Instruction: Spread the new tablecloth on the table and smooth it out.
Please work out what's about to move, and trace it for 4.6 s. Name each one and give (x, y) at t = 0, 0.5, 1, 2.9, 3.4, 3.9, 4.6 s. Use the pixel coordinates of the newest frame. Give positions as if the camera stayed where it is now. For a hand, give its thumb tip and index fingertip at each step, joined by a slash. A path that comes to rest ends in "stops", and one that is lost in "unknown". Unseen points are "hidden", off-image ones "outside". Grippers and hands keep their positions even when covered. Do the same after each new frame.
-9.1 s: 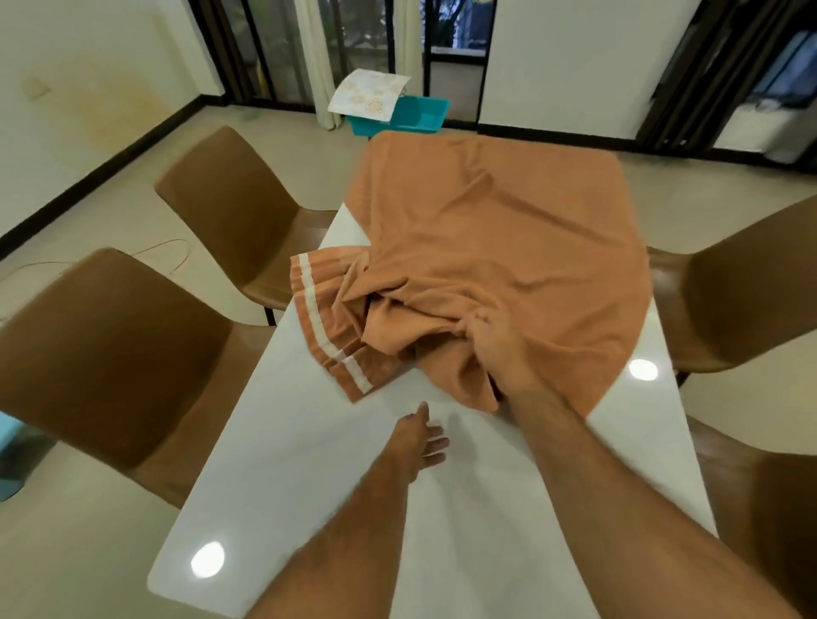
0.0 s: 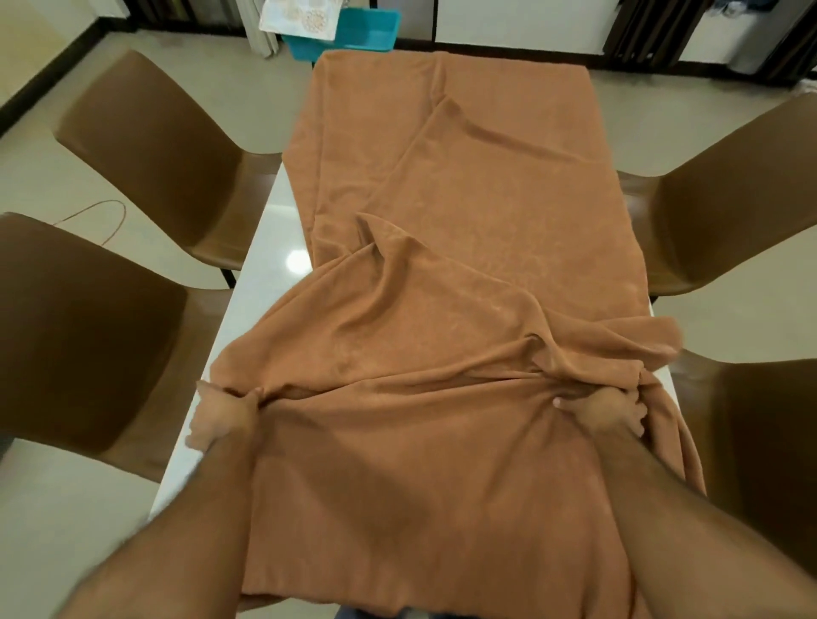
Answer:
orange tablecloth: hidden hidden (434, 316) (395, 302) (418, 278) (477, 267) (461, 272)

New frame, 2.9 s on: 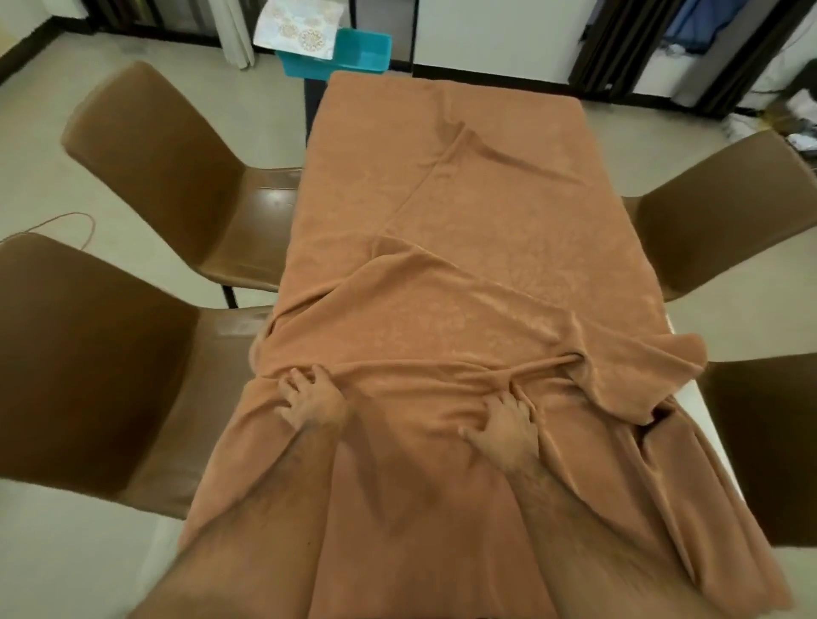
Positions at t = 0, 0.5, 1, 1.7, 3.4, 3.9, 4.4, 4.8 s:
orange tablecloth: (453, 319) (428, 294) (425, 288) (422, 291) (442, 277) (445, 252) (450, 255) (452, 265)
left hand: (347, 396)/(317, 366) (473, 439)/(425, 381) (522, 429)/(482, 369) (502, 395)/(470, 368) (401, 242)/(379, 241) (402, 220)/(382, 203) (445, 302)/(422, 279) (473, 407)/(444, 377)

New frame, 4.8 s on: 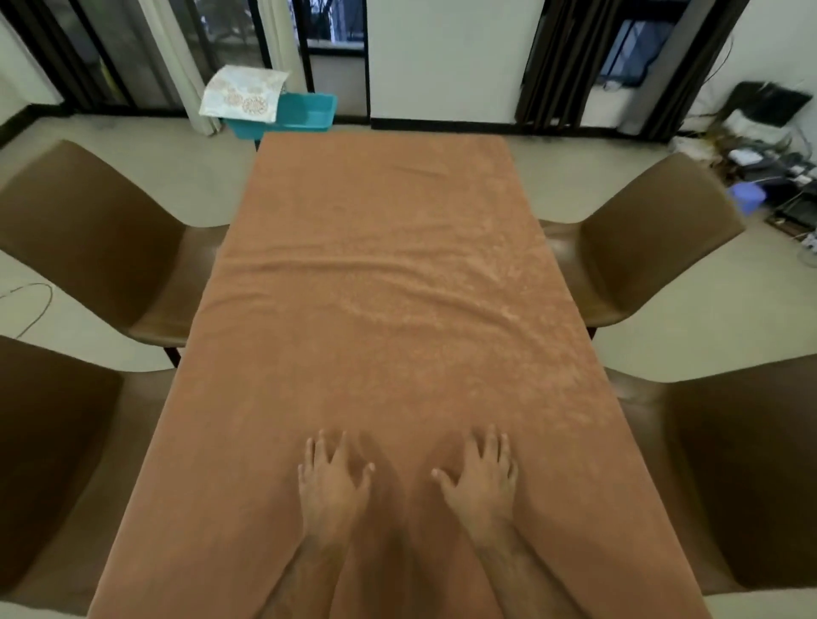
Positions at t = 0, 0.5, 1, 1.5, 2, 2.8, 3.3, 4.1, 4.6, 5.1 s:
orange tablecloth: (393, 306) (405, 354) (407, 394) (375, 540) (352, 309) stops
left hand: (370, 462)/(343, 431) (393, 600)/(346, 550) outside outside outside outside outside outside (762, 109)/(733, 108) (628, 94)/(608, 101)
right hand: (433, 468)/(467, 429) (461, 599)/(486, 529) outside/(485, 604) outside outside outside outside outside (764, 121)/(743, 110) (642, 92)/(622, 88)

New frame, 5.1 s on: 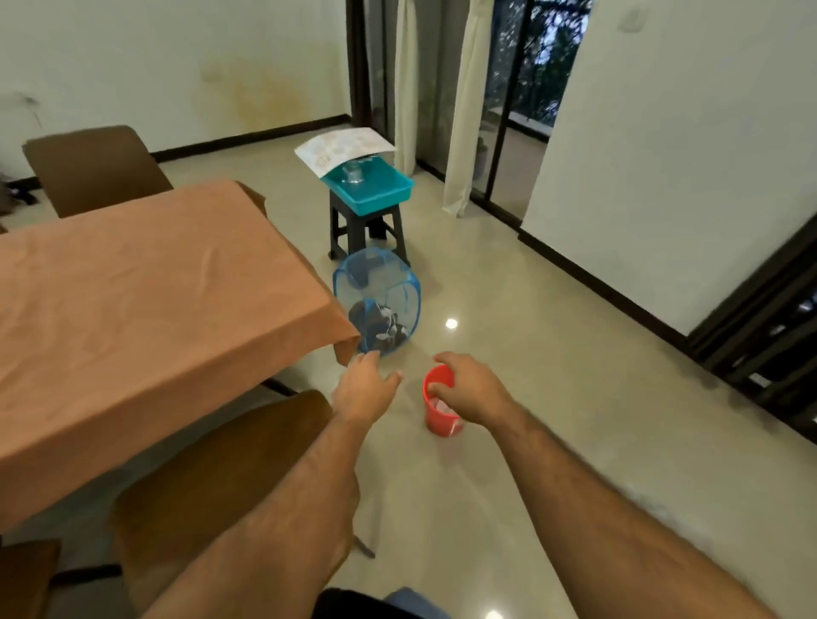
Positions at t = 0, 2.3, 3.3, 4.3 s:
orange tablecloth: (128, 313) hidden (169, 186) (133, 189)

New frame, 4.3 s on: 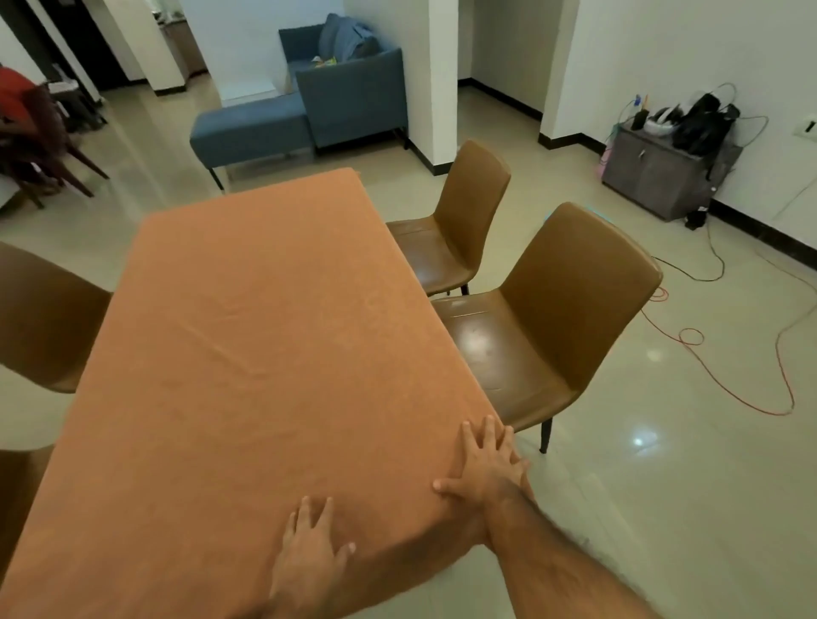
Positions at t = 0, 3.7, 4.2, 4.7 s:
left hand: (354, 533)/(328, 486) (486, 330)/(451, 336) (508, 239)/(475, 244) (510, 148)/(486, 151)
right hand: (432, 482)/(469, 419) (503, 290)/(491, 278) (526, 225)/(513, 219) (516, 134)/(505, 132)

